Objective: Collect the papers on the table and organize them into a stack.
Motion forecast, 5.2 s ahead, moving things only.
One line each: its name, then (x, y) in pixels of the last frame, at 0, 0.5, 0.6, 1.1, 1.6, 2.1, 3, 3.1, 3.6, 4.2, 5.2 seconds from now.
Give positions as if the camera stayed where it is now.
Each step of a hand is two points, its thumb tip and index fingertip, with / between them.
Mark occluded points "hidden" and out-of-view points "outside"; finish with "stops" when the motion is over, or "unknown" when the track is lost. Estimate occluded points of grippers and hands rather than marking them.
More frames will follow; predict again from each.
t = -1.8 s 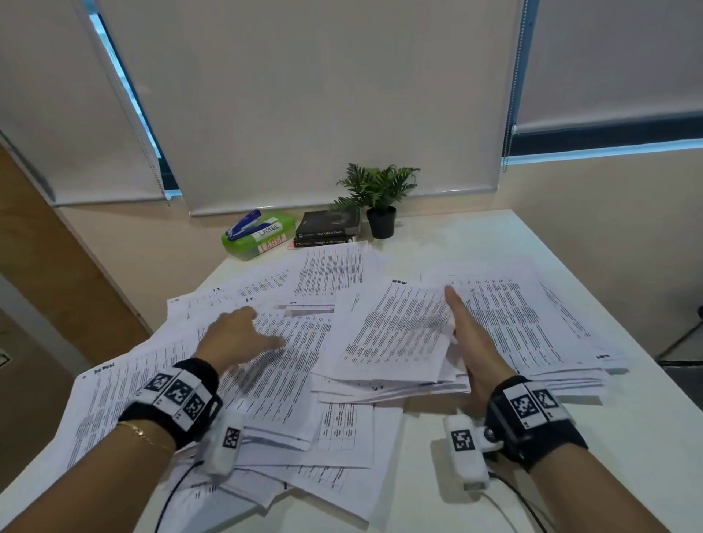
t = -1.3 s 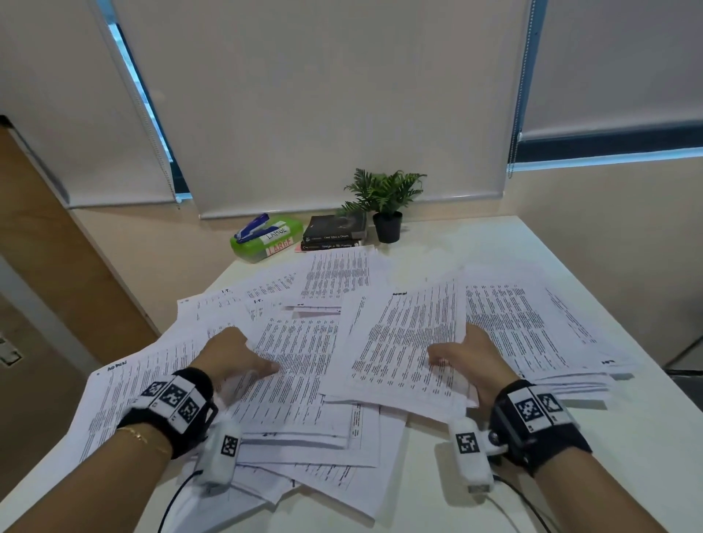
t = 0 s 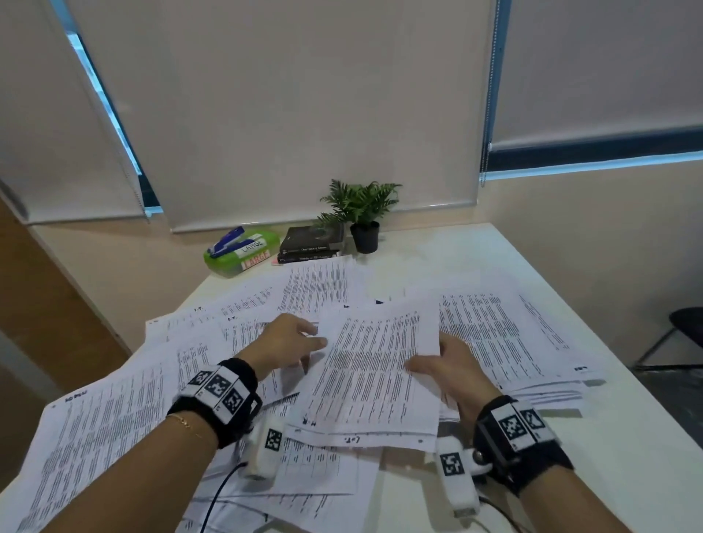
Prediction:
bunch of printed sheets: (368, 437) (442, 377) (460, 382) (461, 406) hidden hidden hidden hidden hidden hidden hidden
thin bunch of printed sheets: (371, 368) (438, 312) (456, 329) (482, 352) stops
printed sheet: (319, 286) (319, 286) (320, 287) (326, 251) (387, 304) (394, 359) (373, 365) (379, 363) hidden hidden hidden
printed sheet: hidden hidden hidden hidden (263, 339) (263, 339) (293, 318) (324, 318) (384, 366) (370, 378) hidden
printed sheet: hidden hidden hidden hidden hidden hidden hidden hidden (308, 359) (261, 230) (365, 375)
left hand: (326, 338)/(315, 331) (312, 334)/(318, 297) (313, 327)/(323, 300) (296, 278)/(299, 290) (351, 342)/(365, 340) (331, 369)/(319, 346) (295, 341)/(291, 353) (333, 342)/(336, 352) (306, 356)/(272, 336) (218, 225)/(223, 243) (275, 311)/(278, 329)
right hand: (406, 360)/(409, 350) (488, 310)/(486, 285) (493, 318)/(504, 275) (508, 332)/(500, 323) (444, 268)/(432, 302) (433, 380)/(442, 348) (397, 361)/(400, 340) (394, 335)/(394, 342) (422, 361)/(426, 342) (413, 361)/(437, 316) (401, 367)/(422, 326)

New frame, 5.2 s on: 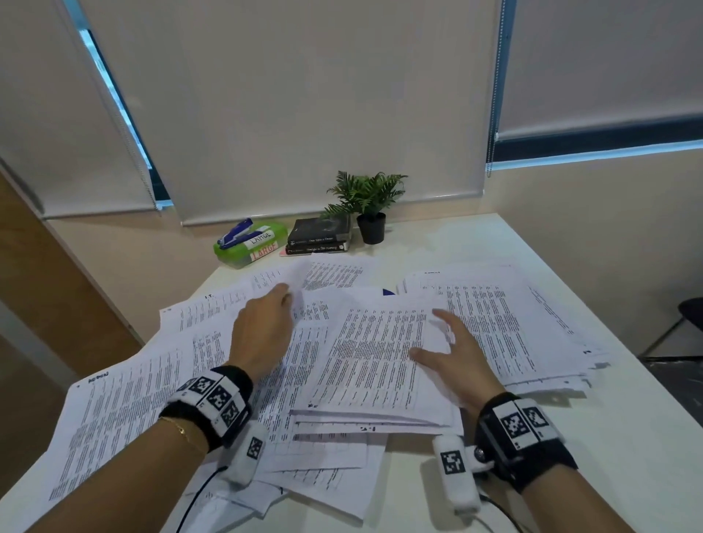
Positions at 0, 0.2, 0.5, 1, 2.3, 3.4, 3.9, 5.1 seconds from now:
printed sheet: (288, 284) (356, 287) (384, 353) (320, 360) hidden hidden hidden hidden
printed sheet headed Admin: (115, 418) (115, 418) (115, 418) (115, 418) (115, 418) (149, 412) (113, 385) (278, 375)
fanned bunch of printed sheets: hidden hidden (202, 380) (202, 380) (202, 380) (202, 380) (202, 380) (174, 386)
left hand: (286, 297)/(290, 314) (352, 337)/(348, 354) (373, 394)/(376, 380) (168, 480)/(173, 440) (243, 397)/(246, 379) (137, 442)/(107, 445) (90, 358)/(77, 373) (173, 413)/(133, 419)
right hand: (408, 349)/(429, 311) (419, 316)/(410, 331) (414, 362)/(416, 337) (371, 366)/(370, 306) (358, 388)/(353, 371) (490, 348)/(508, 285) (486, 330)/(492, 304) (334, 366)/(323, 358)

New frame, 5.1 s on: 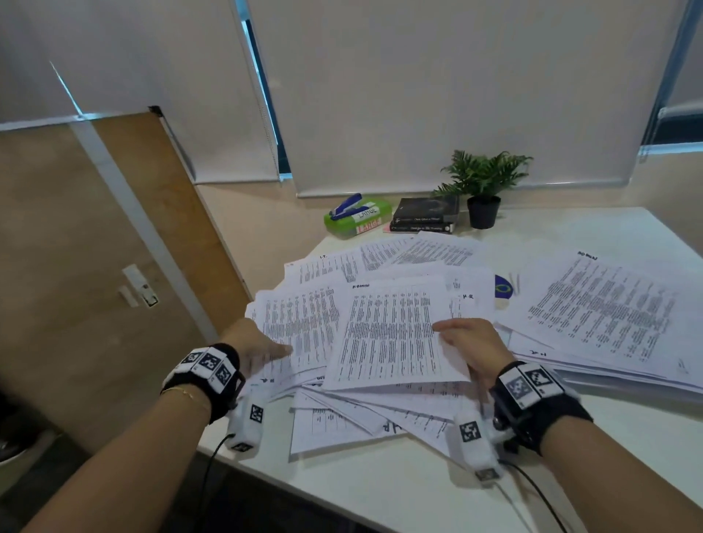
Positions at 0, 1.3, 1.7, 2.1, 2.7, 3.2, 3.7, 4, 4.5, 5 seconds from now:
fanned bunch of printed sheets: (299, 327) (259, 237) (234, 198) (383, 315) (429, 315) (579, 313) (661, 303) stops
few printed sheets: (414, 344) (414, 344) (414, 344) (414, 344) (414, 344) (411, 343) (380, 252) (413, 225) (500, 318) (503, 326)
few printed sheets: hidden hidden hidden hidden hidden hidden hidden hidden (404, 307) (396, 276)
left hand: (295, 349)/(265, 348) (188, 227)/(188, 230) (173, 210)/(170, 212) (333, 318)/(311, 295) (353, 323)/(323, 310) (377, 336)/(356, 328) (333, 243)/(339, 249) (358, 225)/(364, 223) (402, 296)/(365, 283) (367, 273)/(363, 283)
right hand: (442, 337)/(431, 328) (445, 342)/(431, 327) (442, 341)/(427, 327) (448, 288)/(446, 311) (454, 326)/(467, 297) (597, 321)/(644, 284) (651, 325)/(667, 297) (542, 258)/(551, 264) (531, 315)/(561, 277) (538, 323)/(540, 298)

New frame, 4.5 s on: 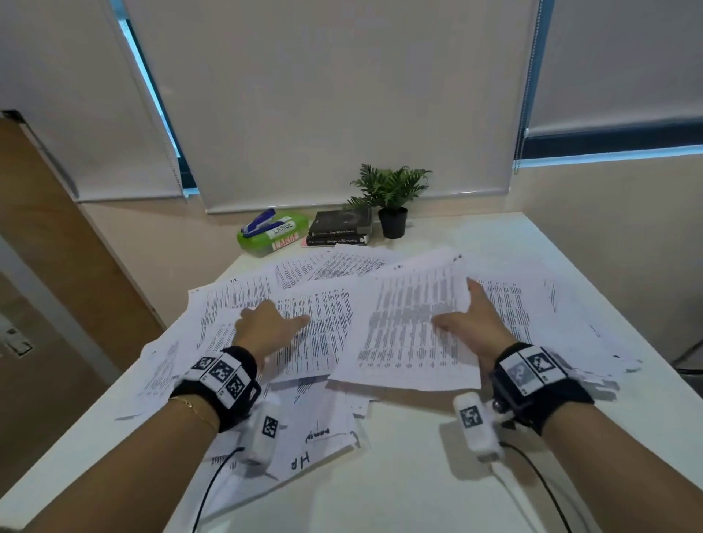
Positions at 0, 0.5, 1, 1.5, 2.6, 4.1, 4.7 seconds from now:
few printed sheets: (409, 326) (412, 333) (405, 345) hidden hidden hidden hidden
few printed sheets: (316, 327) (304, 296) (328, 232) (404, 317) hidden hidden hidden
few printed sheets: hidden hidden (299, 337) (320, 317) (388, 254) hidden hidden
few printed sheets: hidden hidden hidden hidden (357, 350) (424, 317) (457, 313)
left hand: (311, 316)/(274, 306) (273, 296)/(269, 308) (285, 241)/(284, 250) (314, 331)/(262, 307) (346, 277)/(347, 283) (387, 304)/(368, 290) (353, 308)/(360, 303)
right hand: (431, 322)/(455, 283) (439, 329)/(439, 305) (441, 288)/(431, 313) (448, 336)/(456, 307) (460, 263)/(460, 281) (474, 276)/(464, 298) (500, 320)/(525, 275)

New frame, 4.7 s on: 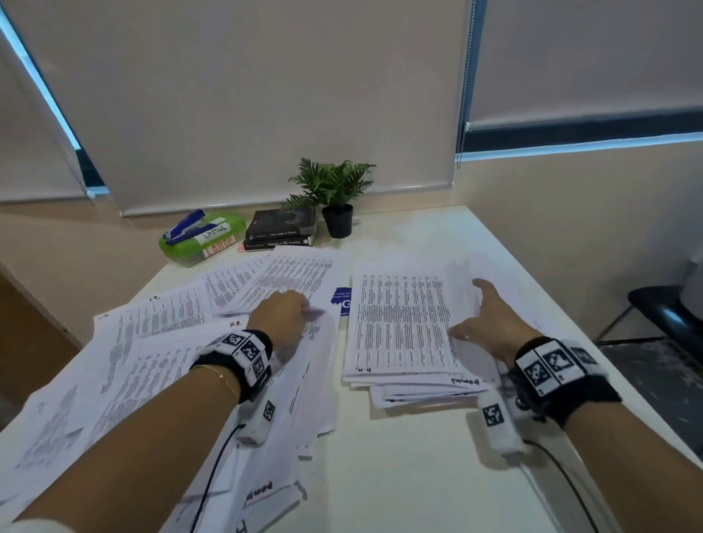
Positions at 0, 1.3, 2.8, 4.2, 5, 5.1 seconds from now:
few printed sheets: (406, 324) (428, 340) stops
few printed sheets: hidden (188, 405) (304, 378) (312, 425) hidden hidden
few printed sheets: hidden hidden (170, 406) (297, 361) hidden hidden
printed sheet: hidden hidden hidden hidden (300, 370) (300, 385)
left hand: (296, 322)/(304, 315) (196, 393)/(146, 380) (131, 381)/(100, 392) (222, 362)/(197, 381) (238, 358)/(220, 389) (243, 361)/(229, 389)
right hand: (450, 328)/(472, 277) (489, 326)/(483, 290) (334, 378)/(352, 328) (345, 360)/(345, 368) (367, 310)/(346, 340) (360, 316)/(354, 334)

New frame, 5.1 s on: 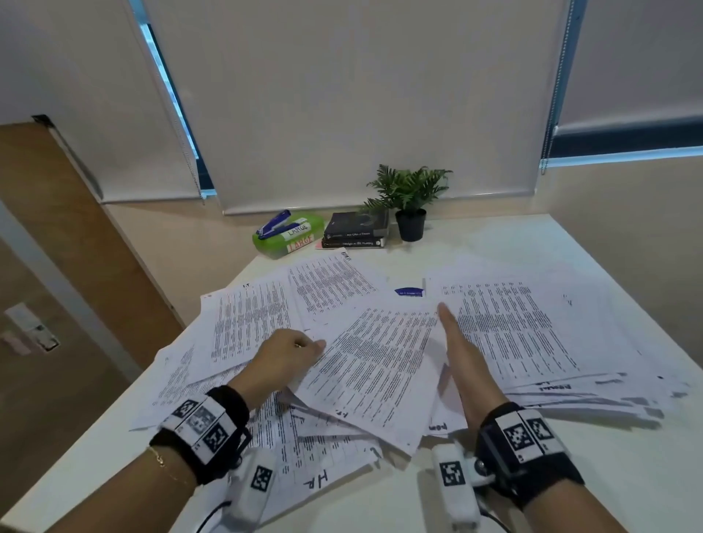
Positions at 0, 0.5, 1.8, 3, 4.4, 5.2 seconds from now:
printed sheet: (247, 322) (266, 308) (368, 371) hidden hidden hidden
printed sheet: hidden hidden (226, 354) (375, 366) (492, 326) (492, 326)
few printed sheets: (327, 284) (327, 284) (327, 284) (327, 284) (336, 281) (334, 333)
left hand: (324, 340)/(311, 363) (264, 302)/(263, 323) (189, 355)/(179, 361) (340, 384)/(315, 340) (324, 315)/(307, 316) (277, 361)/(268, 369)
right hand: (435, 311)/(426, 329) (410, 349)/(413, 338) (408, 366)/(409, 342) (403, 367)/(412, 329) (552, 328)/(527, 315) (389, 310)/(381, 326)

